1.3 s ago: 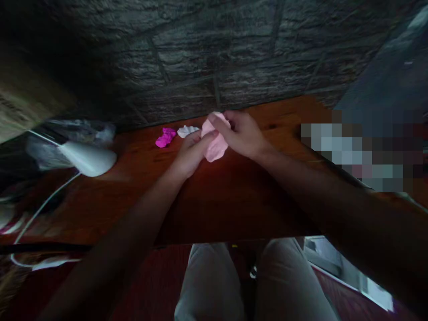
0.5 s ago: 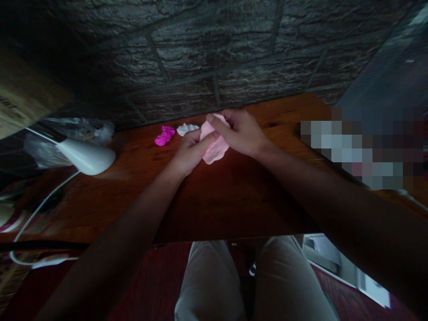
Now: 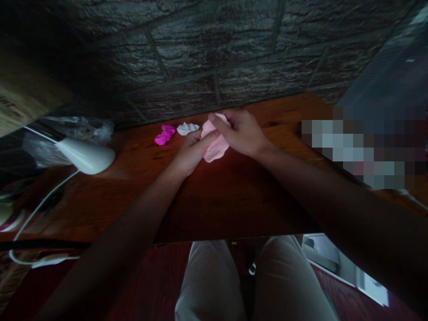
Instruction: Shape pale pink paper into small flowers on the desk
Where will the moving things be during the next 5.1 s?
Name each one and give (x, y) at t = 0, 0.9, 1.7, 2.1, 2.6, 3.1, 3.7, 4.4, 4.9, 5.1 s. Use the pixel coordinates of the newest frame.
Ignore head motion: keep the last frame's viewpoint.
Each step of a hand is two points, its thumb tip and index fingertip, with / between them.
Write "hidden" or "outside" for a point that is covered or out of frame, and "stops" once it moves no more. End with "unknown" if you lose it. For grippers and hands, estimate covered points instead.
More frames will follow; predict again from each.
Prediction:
pale pink clay-like sheet: (215, 138) (218, 131) (218, 130) (218, 129) (217, 133) (217, 131) (216, 129) (217, 129) (213, 124) (215, 122)
left hand: (221, 130)/(221, 134) (221, 125)/(220, 141) (219, 133)/(216, 139) (219, 133)/(217, 137) (219, 134)/(219, 134) (220, 133)/(217, 135) (221, 129)/(219, 136) (221, 132)/(217, 135) (218, 119)/(212, 136) (215, 118)/(217, 133)
right hand: (205, 116)/(218, 131) (214, 108)/(215, 117) (212, 108)/(217, 124) (213, 108)/(218, 124) (210, 111)/(218, 126) (212, 110)/(220, 127) (213, 108)/(219, 124) (212, 104)/(218, 121) (203, 112)/(218, 141) (200, 112)/(216, 142)

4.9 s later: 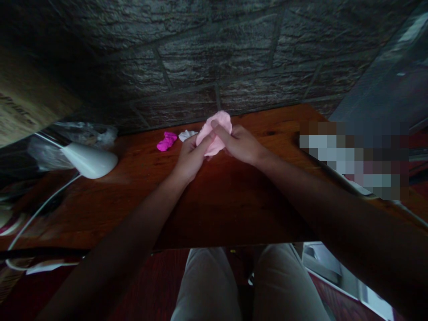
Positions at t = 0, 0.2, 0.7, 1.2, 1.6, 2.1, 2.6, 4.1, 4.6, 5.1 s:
pale pink clay-like sheet: (215, 133) (216, 132) (215, 127) (214, 122) (211, 120) (217, 119) (216, 116) (221, 114) (219, 121) (217, 121)
left hand: (219, 129)/(213, 144) (217, 128)/(218, 141) (220, 133)/(217, 147) (224, 133)/(219, 146) (220, 126)/(216, 149) (213, 122)/(209, 152) (219, 127)/(214, 153) (212, 123)/(206, 143) (211, 120)/(214, 146) (217, 125)/(217, 147)
right hand: (206, 123)/(218, 149) (202, 123)/(217, 150) (209, 119)/(217, 150) (207, 117)/(221, 148) (205, 118)/(220, 146) (207, 113)/(228, 141) (210, 113)/(227, 143) (206, 115)/(223, 138) (205, 120)/(219, 145) (205, 121)/(221, 148)

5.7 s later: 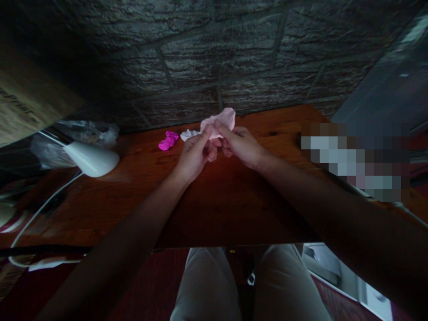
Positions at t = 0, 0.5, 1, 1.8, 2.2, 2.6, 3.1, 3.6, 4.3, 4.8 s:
pale pink clay-like sheet: (219, 123) (220, 124) (217, 133) (215, 139) (216, 141) (216, 142) (220, 151) (219, 153) (214, 154) (214, 153)
left hand: (211, 114)/(217, 147) (211, 118)/(216, 141) (209, 126)/(208, 150) (207, 127)/(208, 148) (218, 136)/(219, 152) (221, 139)/(221, 152) (220, 136)/(219, 151) (221, 140)/(220, 152) (214, 133)/(212, 148) (214, 132)/(214, 143)
right hand: (211, 114)/(225, 143) (208, 121)/(223, 144) (209, 124)/(227, 149) (210, 118)/(222, 150) (215, 109)/(229, 145) (213, 114)/(229, 144) (213, 121)/(221, 141) (214, 123)/(226, 143) (213, 118)/(229, 145) (212, 119)/(226, 147)

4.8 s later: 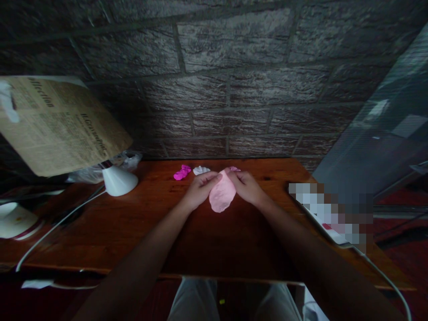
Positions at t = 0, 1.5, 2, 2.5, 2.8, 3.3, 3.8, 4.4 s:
pale pink clay-like sheet: (222, 192) (221, 198) (219, 198) (210, 181) (210, 180) (217, 172) (227, 174) (226, 176)
left hand: (224, 177)/(222, 183) (224, 174)/(219, 185) (223, 174)/(218, 185) (206, 163)/(203, 176) (204, 163)/(200, 177) (209, 165)/(204, 173) (223, 172)/(218, 184) (222, 175)/(220, 188)
right hand: (224, 169)/(231, 187) (220, 173)/(230, 188) (219, 174)/(229, 190) (212, 184)/(224, 195) (209, 188)/(222, 200) (227, 166)/(233, 181) (233, 159)/(233, 173) (223, 176)/(222, 177)

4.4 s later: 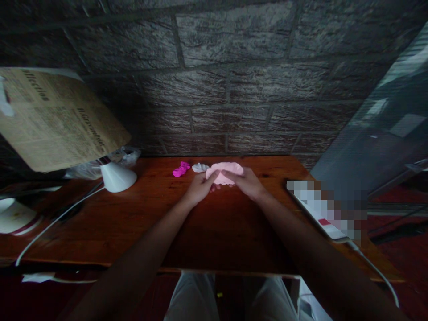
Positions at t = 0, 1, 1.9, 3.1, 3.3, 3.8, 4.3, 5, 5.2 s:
pale pink clay-like sheet: (225, 172) (223, 174) (214, 175) (218, 176) (218, 176) (224, 171) (218, 180) (217, 176) (218, 175)
left hand: (222, 171)/(219, 185) (221, 175)/(216, 170) (217, 173)/(212, 171) (224, 179)/(216, 176) (222, 178)/(216, 175) (212, 165)/(213, 165) (217, 167)/(217, 170) (216, 167)/(215, 166) (215, 167)/(213, 166)
right hand: (222, 172)/(221, 174) (223, 174)/(223, 170) (219, 178)/(213, 169) (218, 167)/(217, 176) (215, 172)/(214, 176) (222, 167)/(221, 162) (214, 176)/(216, 172) (217, 174)/(219, 177) (219, 171)/(219, 170)

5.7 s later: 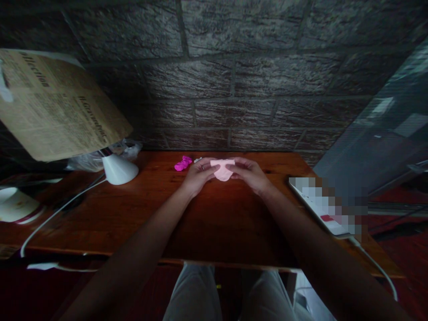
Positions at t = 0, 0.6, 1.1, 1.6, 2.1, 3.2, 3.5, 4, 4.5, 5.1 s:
left hand: (221, 167)/(217, 161) (223, 173)/(221, 163) (220, 172)/(219, 164) (222, 166)/(222, 166) (223, 172)/(220, 165) (224, 166)/(223, 168) (224, 169)/(221, 161) (227, 175)/(220, 168) (224, 175)/(222, 165) (222, 170)/(220, 162)
right hand: (225, 168)/(225, 163) (226, 170)/(225, 164) (227, 171)/(223, 164) (225, 172)/(221, 165) (224, 169)/(223, 166) (225, 171)/(223, 161) (224, 168)/(222, 162) (222, 177)/(221, 160) (219, 176)/(219, 164) (215, 174)/(215, 157)

